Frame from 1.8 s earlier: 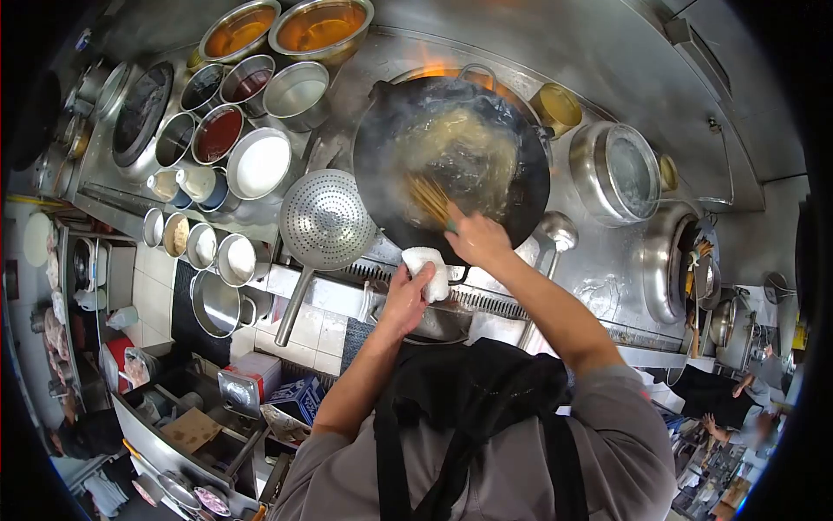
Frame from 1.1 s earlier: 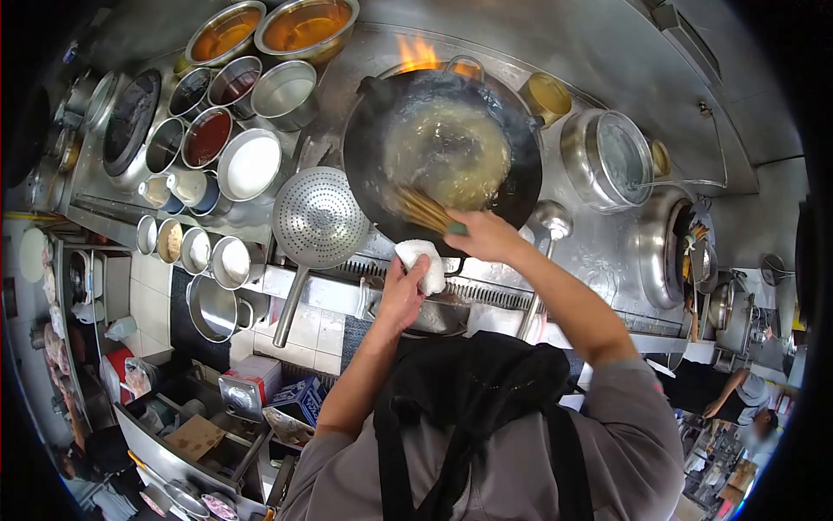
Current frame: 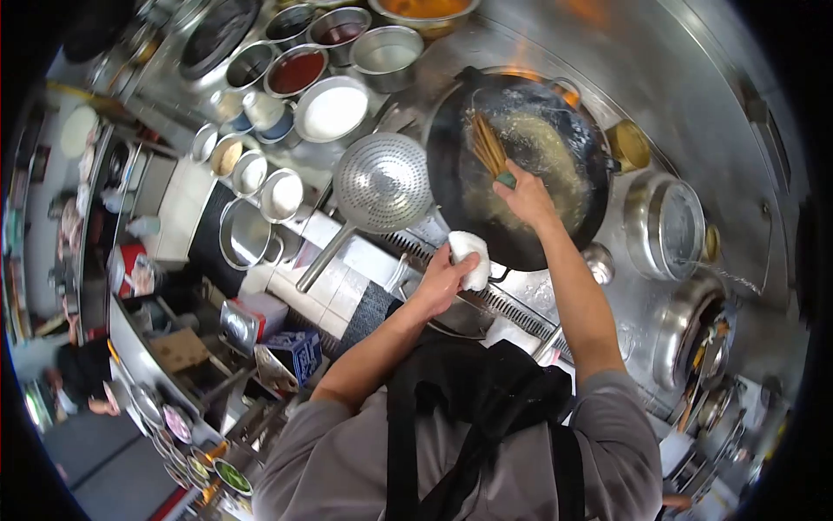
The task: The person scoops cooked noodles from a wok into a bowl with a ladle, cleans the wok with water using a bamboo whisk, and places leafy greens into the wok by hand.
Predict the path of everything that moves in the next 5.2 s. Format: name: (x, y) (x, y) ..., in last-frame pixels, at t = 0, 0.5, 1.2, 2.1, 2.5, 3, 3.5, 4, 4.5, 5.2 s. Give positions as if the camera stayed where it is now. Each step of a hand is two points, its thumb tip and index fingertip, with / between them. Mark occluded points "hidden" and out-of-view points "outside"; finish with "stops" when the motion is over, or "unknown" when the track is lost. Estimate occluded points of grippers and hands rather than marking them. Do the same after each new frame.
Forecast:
bamboo whisk with green handle: (491, 150) (529, 253) (483, 190) (515, 226) (518, 178) (500, 144) (586, 188) (494, 196) (506, 213) (494, 211)
right hand: (503, 188)/(515, 164) (561, 275)/(549, 244) (502, 211)/(506, 191) (534, 250)/(539, 219) (520, 214)/(535, 193) (508, 179)/(518, 163) (581, 215)/(592, 190) (515, 227)/(520, 203) (528, 245)/(536, 217) (510, 239)/(518, 215)

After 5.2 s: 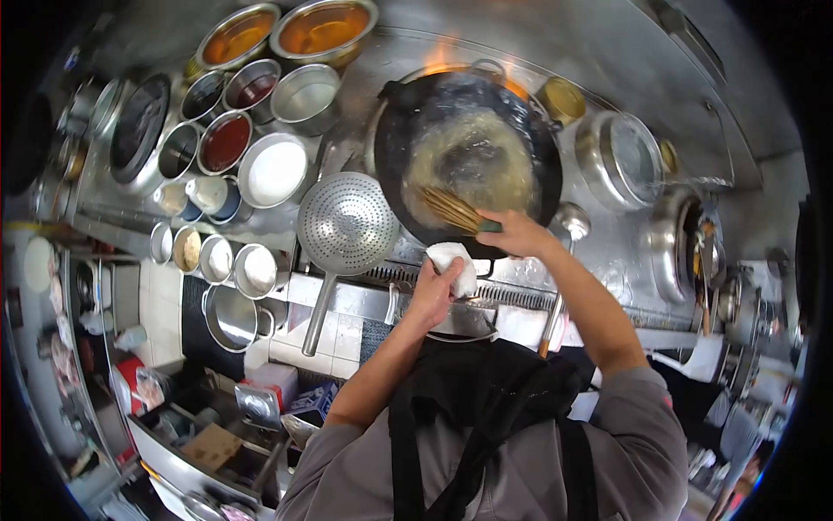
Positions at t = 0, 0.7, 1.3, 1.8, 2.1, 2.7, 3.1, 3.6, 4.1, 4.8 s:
black wok: (467, 164) (472, 172) (496, 151) (565, 178) (535, 163) (468, 162) stops
bamboo whisk with green handle: (459, 212) (551, 308) (528, 206) (576, 236) (511, 246) (535, 279) stops
small white cloth: (453, 266) (459, 279) (520, 306) (535, 299) (504, 276) (453, 260) (386, 288) hidden hidden (373, 306)
steel ladle with wooden handle: (569, 242) (569, 242) (569, 242) (569, 242) (569, 242) (567, 263) (583, 262) (650, 222) (643, 206) (657, 198)
left hand: (460, 259)/(457, 252) (470, 277)/(462, 263) (526, 299)/(504, 286) (530, 300)/(528, 277) (507, 278)/(489, 251) (456, 253)/(443, 245) (393, 282)/(377, 272) (423, 288)/(400, 263) (654, 203)/(643, 178) (640, 213)/(639, 198)
right hand: (486, 235)/(484, 209) (555, 349)/(572, 328) (569, 256)/(550, 236) (620, 272)/(601, 245) (550, 300)/(558, 266) (553, 296)/(572, 282) (573, 301)/(587, 291) (644, 248)/(645, 247) (647, 222)/(641, 221) (650, 212)/(651, 214)

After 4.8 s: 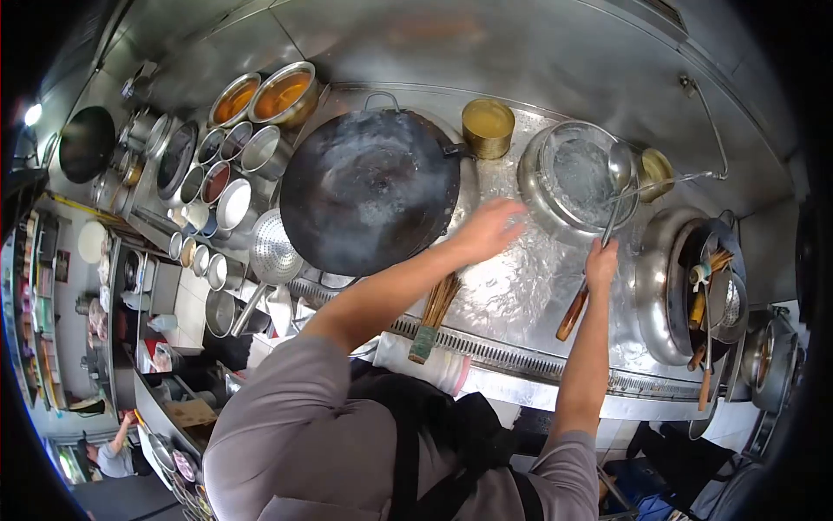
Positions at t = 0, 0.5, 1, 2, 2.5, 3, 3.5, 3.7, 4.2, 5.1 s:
bamboo whisk with green handle: (435, 315) (435, 315) (435, 315) (435, 315) (435, 315) (435, 308) (509, 334) (471, 336) (456, 329) (351, 215)
small white cloth: (280, 307) (280, 307) (280, 307) (280, 307) (280, 307) (279, 306) (266, 301) (253, 294) (288, 292) (332, 289)
steel ladle with wooden handle: (612, 219) (592, 240) (504, 210) (534, 224) (533, 259) (534, 282) stops
left hand: (518, 229)/(519, 211) (362, 271)/(358, 265) (413, 194)/(412, 186) (436, 185)/(435, 184) (261, 220)/(260, 213) (283, 313)/(272, 298) (270, 299)/(270, 285) (253, 285)/(262, 275) (277, 276)/(301, 281) (334, 282)/(335, 276)
right hand: (597, 238)/(603, 241) (592, 265)/(578, 264) (491, 258)/(493, 254) (528, 255)/(517, 256) (498, 309)/(514, 296) (409, 336)/(445, 325) (439, 362)/(481, 359) (434, 365)/(476, 363) (418, 364)/(452, 352) (333, 231)/(346, 212)

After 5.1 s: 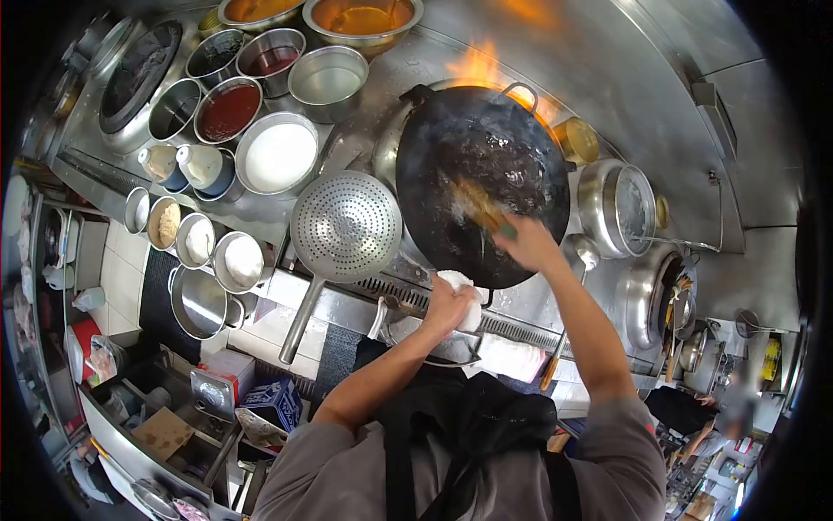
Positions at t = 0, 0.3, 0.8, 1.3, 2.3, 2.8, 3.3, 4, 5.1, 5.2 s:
bamboo whisk with green handle: (482, 208) (473, 210) (453, 169) (453, 224) (456, 157) (498, 163) (530, 170) (531, 169) (539, 197) (514, 165)
right hand: (497, 236)/(502, 212) (489, 244)/(498, 218) (462, 213)/(476, 193) (482, 239)/(470, 225) (464, 170)/(459, 173) (495, 202)/(513, 192) (529, 209)/(543, 188) (533, 207)/(543, 190) (542, 232)/(552, 206) (521, 202)/(529, 178)

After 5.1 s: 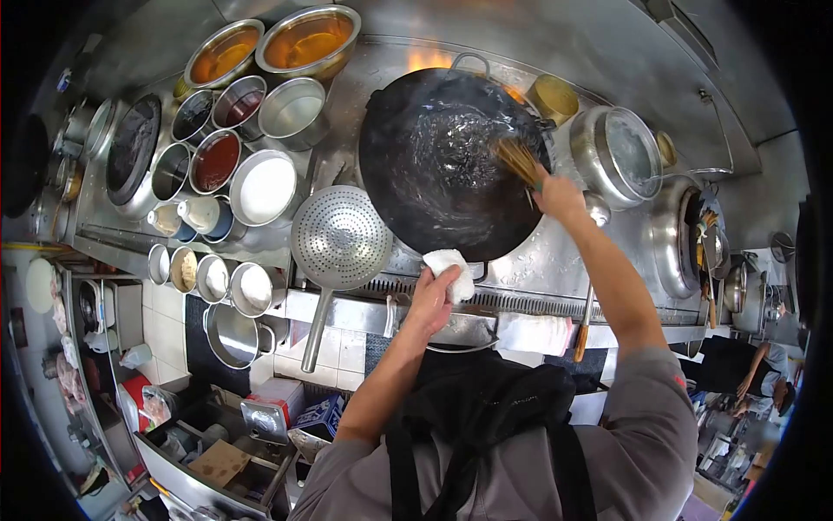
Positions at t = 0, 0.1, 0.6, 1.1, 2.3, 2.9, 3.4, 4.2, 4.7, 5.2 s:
black wok: (454, 165) (454, 165) (458, 165) (459, 166) (541, 154) (461, 162) (468, 160) stops
bamboo whisk with green handle: (519, 163) (484, 139) (478, 242) (566, 314) (554, 215) (556, 264) (553, 273) stops
small white cloth: (449, 271) (449, 272) (450, 273) (450, 273) (493, 275) (441, 269) (443, 274) (367, 302) (372, 309) (370, 301)
steel ladle with wooden handle: (592, 267) (592, 267) (592, 267) (592, 267) (592, 267) (592, 267) (642, 257) (674, 253) (615, 272) (643, 223)
left hand: (454, 268)/(453, 257) (454, 268)/(454, 257) (457, 270)/(455, 263) (465, 267)/(462, 256) (508, 284)/(494, 257) (455, 263)/(449, 254) (455, 258)/(456, 260) (386, 312)/(356, 301) (391, 324)/(354, 324) (378, 324)/(356, 315)
right hand: (529, 197)/(534, 168) (497, 172)/(501, 146) (524, 269)/(506, 231) (563, 351)/(584, 327) (589, 267)/(577, 229) (570, 286)/(586, 271) (617, 287)/(621, 281) (682, 246)/(665, 238) (636, 242)/(637, 264) (626, 234)/(629, 220)

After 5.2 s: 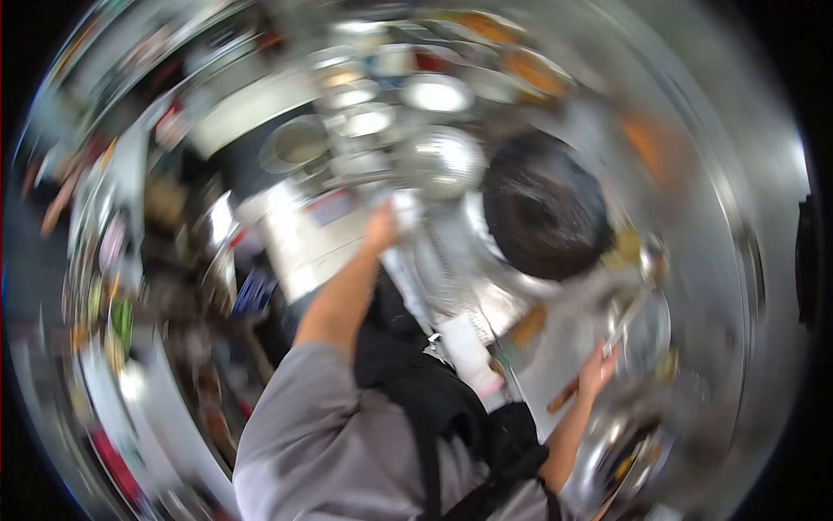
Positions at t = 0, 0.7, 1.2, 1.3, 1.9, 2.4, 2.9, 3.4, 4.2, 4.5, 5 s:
steel ladle with wooden handle: (625, 319) (633, 363) (646, 347) (640, 335) (627, 317) (635, 361) (636, 337) (615, 302) (643, 366) (638, 339) (607, 294)
left hand: (393, 224)/(390, 203) (459, 229)/(464, 212) (514, 266)/(510, 260) stops
right hand: (602, 342)/(610, 340) (630, 367)/(625, 366) (649, 376)/(644, 365) (642, 365)/(636, 354) (601, 342)/(609, 338) (626, 366)/(622, 369) (637, 361)/(631, 351) (597, 335)/(601, 330) (641, 378)/(637, 371) (641, 365)/(634, 354) (590, 328)/(596, 320)

